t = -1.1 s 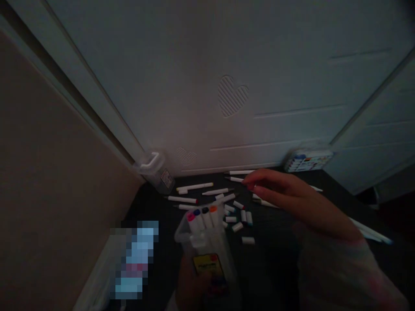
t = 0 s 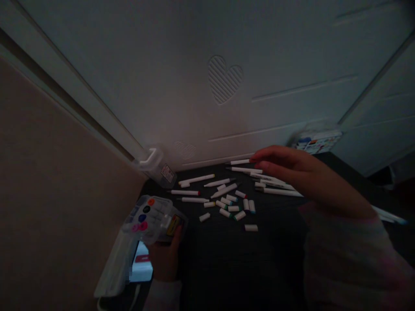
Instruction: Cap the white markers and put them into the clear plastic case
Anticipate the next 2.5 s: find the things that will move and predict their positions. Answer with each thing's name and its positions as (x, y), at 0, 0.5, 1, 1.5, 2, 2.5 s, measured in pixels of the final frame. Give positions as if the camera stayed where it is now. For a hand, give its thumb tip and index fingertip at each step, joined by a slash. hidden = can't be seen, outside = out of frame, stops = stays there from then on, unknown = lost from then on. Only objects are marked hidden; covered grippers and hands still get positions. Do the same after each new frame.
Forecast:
clear plastic marker case: (159, 221) (159, 221) (158, 220) (159, 211) stops
white marker with pink cap: (153, 230) (152, 231) (152, 230) (153, 217) stops
left hand: (181, 226)/(163, 220) (181, 226)/(153, 221) (182, 226)/(157, 218) (179, 218)/(158, 213) (180, 219)/(153, 213) (179, 219)/(153, 214)
right hand: (259, 166)/(251, 163) (259, 165)/(251, 162) (261, 164)/(254, 161) (262, 162)/(254, 160) (262, 160)/(255, 159) (267, 158)/(259, 156)

